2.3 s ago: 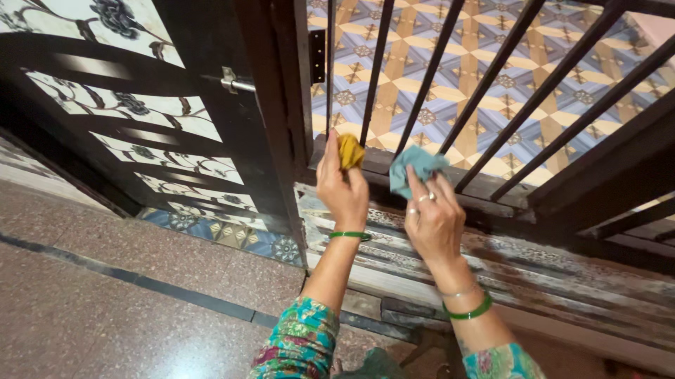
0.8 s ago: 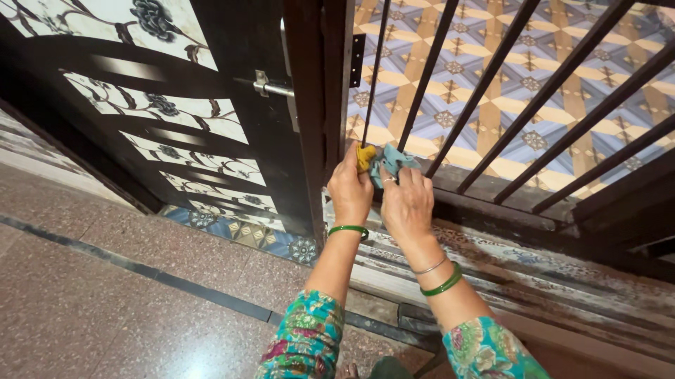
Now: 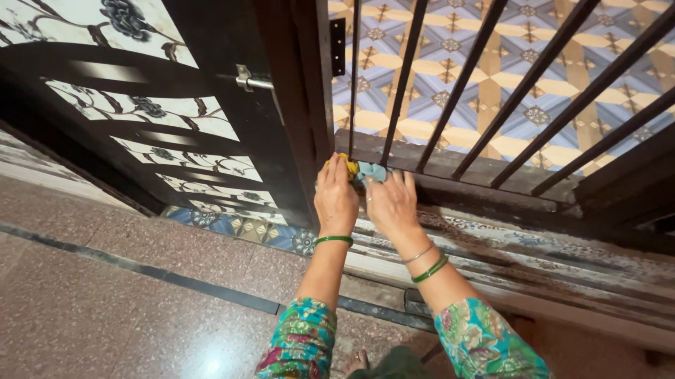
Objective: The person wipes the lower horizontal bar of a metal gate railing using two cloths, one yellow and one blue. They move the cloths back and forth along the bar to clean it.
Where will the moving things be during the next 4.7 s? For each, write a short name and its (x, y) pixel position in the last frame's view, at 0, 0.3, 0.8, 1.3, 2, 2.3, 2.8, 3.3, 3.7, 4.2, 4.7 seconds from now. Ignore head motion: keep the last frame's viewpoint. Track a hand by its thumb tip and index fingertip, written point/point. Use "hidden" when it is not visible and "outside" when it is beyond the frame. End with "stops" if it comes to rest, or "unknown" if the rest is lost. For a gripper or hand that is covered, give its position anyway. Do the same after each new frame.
yellow cloth: (349, 165) (357, 181) (374, 168) (436, 199) (507, 191) (508, 196) (513, 188) (564, 151) (539, 177) (466, 164) (466, 151)
light blue cloth: (371, 173) (403, 176) (503, 202) (584, 201) (601, 198) (631, 157) (556, 207) (528, 309) (568, 251) (563, 162) (522, 194)
left hand: (345, 180)/(341, 157) (356, 198)/(354, 175) (392, 175)/(391, 162) (436, 199)/(438, 188) (498, 195)/(503, 175) (495, 200)/(505, 173) (522, 179)/(517, 167) (554, 163)/(556, 129) (519, 186)/(529, 160) (455, 172)/(442, 146) (451, 152)/(445, 140)
right hand: (368, 187)/(368, 180) (402, 191)/(407, 186) (496, 223)/(500, 212) (567, 229)/(579, 200) (573, 213)/(593, 191) (599, 174)/(612, 160) (538, 225)/(545, 211) (523, 313)/(529, 303) (552, 265)/(563, 250) (542, 183)/(541, 162) (509, 214)/(507, 198)

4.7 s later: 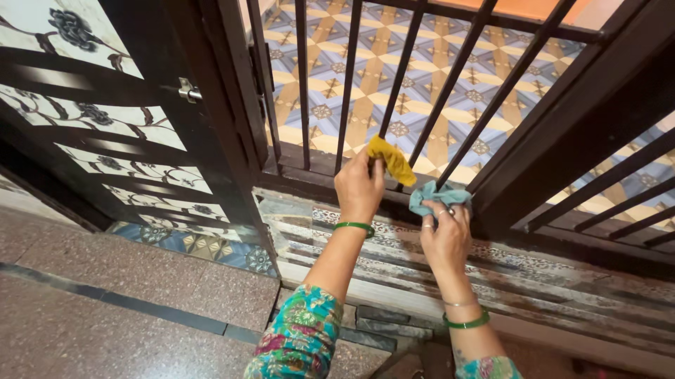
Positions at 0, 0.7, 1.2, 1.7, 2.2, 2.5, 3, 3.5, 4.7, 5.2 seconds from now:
yellow cloth: (390, 159) (382, 187) (359, 145) (347, 179) (345, 156) (354, 169) (354, 182) (330, 143) (305, 147) (295, 170)
light blue cloth: (438, 198) (421, 164) (414, 183) (407, 185) (408, 185) (407, 185) (407, 147) (383, 176) (354, 164) (340, 185)
left hand: (378, 159)/(374, 149) (367, 189)/(365, 181) (351, 146)/(338, 124) (340, 177)/(332, 152) (354, 161)/(337, 148) (352, 163)/(341, 151) (344, 184)/(337, 174) (328, 138)/(312, 125) (299, 147)/(290, 137) (281, 172)/(273, 155)
right hand: (428, 215)/(426, 201) (413, 181)/(407, 166) (401, 201)/(397, 187) (401, 204)/(396, 190) (401, 205)/(397, 189) (401, 206)/(397, 191) (394, 169)/(393, 150) (377, 192)/(372, 181) (354, 181)/(346, 163) (342, 207)/(334, 190)

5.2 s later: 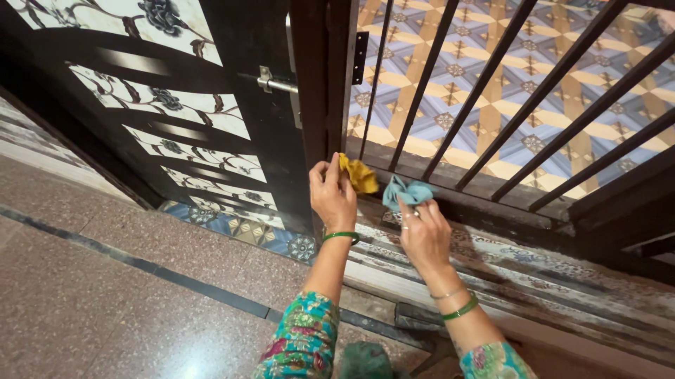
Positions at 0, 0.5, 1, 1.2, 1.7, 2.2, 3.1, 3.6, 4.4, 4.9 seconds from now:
yellow cloth: (359, 175) (353, 179) (394, 194) (391, 194) (519, 210) (508, 222) (522, 175) (492, 203) (462, 147) (455, 184)
light blue cloth: (406, 193) (380, 183) (486, 212) (514, 233) (563, 232) (584, 242) (559, 232) (594, 168) (529, 204) (523, 222)
left hand: (343, 176)/(336, 158) (344, 184)/(346, 165) (386, 193)/(386, 181) (384, 190)/(385, 180) (505, 209)/(510, 192) (496, 215)/(504, 193) (520, 173)/(511, 151) (486, 198)/(481, 185) (469, 157)/(453, 136) (451, 187)/(444, 175)
right hand: (407, 217)/(400, 198) (381, 196)/(380, 192) (477, 221)/(480, 211) (506, 245)/(509, 230) (552, 245)/(556, 223) (564, 254)/(570, 240) (530, 237)/(548, 238) (555, 180)/(576, 168) (509, 218)/(516, 211) (500, 240)/(513, 221)

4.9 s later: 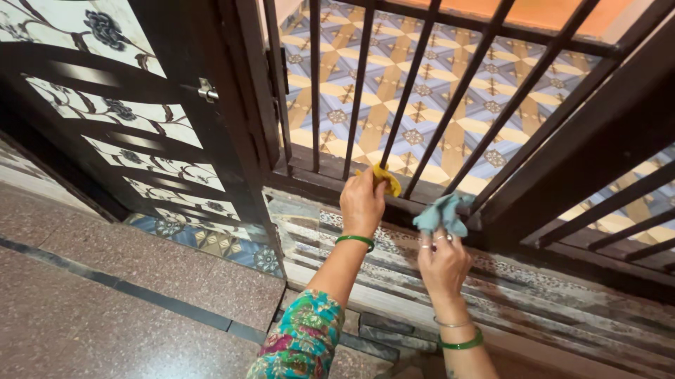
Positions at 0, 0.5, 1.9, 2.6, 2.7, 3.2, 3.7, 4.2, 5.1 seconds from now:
yellow cloth: (387, 180) (380, 177) (356, 176) (325, 141) (324, 146) (313, 167) (323, 162) (286, 166) (321, 156)
light blue cloth: (443, 214) (414, 176) (391, 150) (378, 176) (378, 175) (371, 183) (350, 169) (336, 187) (407, 175)
left hand: (384, 183)/(377, 172) (382, 186)/(376, 173) (353, 178)/(350, 165) (330, 144)/(317, 129) (328, 151)/(318, 137) (308, 174)/(297, 151) (320, 181)/(319, 155) (283, 174)/(278, 165) (325, 164)/(322, 153)
right hand: (424, 230)/(435, 213) (411, 201)/(409, 176) (393, 172)/(391, 157) (378, 195)/(378, 184) (379, 195)/(378, 184) (361, 199)/(365, 189) (339, 185)/(343, 180) (335, 207)/(330, 194) (400, 197)/(398, 181)

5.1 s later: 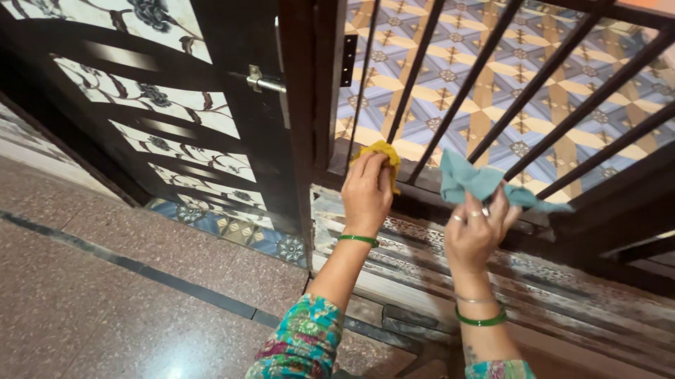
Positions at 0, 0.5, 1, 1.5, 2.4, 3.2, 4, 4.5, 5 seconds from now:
yellow cloth: (382, 159) (390, 166) (391, 165) (402, 179) (400, 189) (400, 189) (400, 184) (399, 181) (385, 176)
light blue cloth: (477, 182) (453, 198) (491, 187) (592, 197) (656, 191) (599, 224) (548, 191) (486, 198) (522, 238)
left hand: (385, 168)/(384, 156) (391, 177)/(389, 169) (408, 179)/(402, 173) (406, 180)/(400, 171) (403, 183)/(396, 174) (404, 184)/(396, 176) (404, 183)/(399, 173) (405, 184)/(397, 171) (401, 183)/(392, 169)
right hand: (468, 205)/(466, 188) (448, 220)/(448, 207) (485, 210)/(488, 194) (560, 207)/(559, 206) (629, 216)/(637, 202) (559, 241)/(567, 239) (518, 197)/(532, 196) (466, 216)/(480, 205) (530, 259)/(534, 227)

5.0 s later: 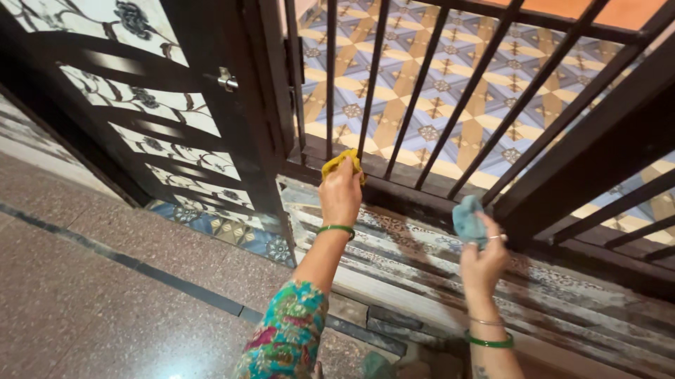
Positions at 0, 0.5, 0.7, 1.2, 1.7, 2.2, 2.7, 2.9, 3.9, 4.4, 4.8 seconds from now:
yellow cloth: (345, 163) (395, 176) (393, 174) (394, 191) (395, 196) (348, 181) (279, 171) (269, 156) (281, 165) (336, 121) (333, 148)
light blue cloth: (469, 220) (464, 196) (465, 197) (490, 218) (483, 217) (445, 213) (367, 185) (337, 176) (324, 170) (411, 203) (431, 208)
left hand: (360, 170)/(351, 156) (406, 186)/(410, 168) (403, 184)/(407, 164) (391, 210)/(397, 185) (390, 216)/(396, 188) (338, 186)/(336, 169) (270, 164)/(265, 164) (295, 161)/(296, 152) (299, 171)/(294, 167) (344, 126)/(335, 126) (332, 150)/(321, 136)
right hand: (476, 239)/(479, 210) (452, 216)/(460, 199) (457, 223)/(462, 198) (480, 241)/(489, 212) (464, 237)/(481, 215) (432, 234)/(442, 208) (367, 200)/(370, 182) (341, 189)/(339, 175) (336, 189)/(326, 175) (413, 228)/(410, 206) (429, 233)/(429, 206)

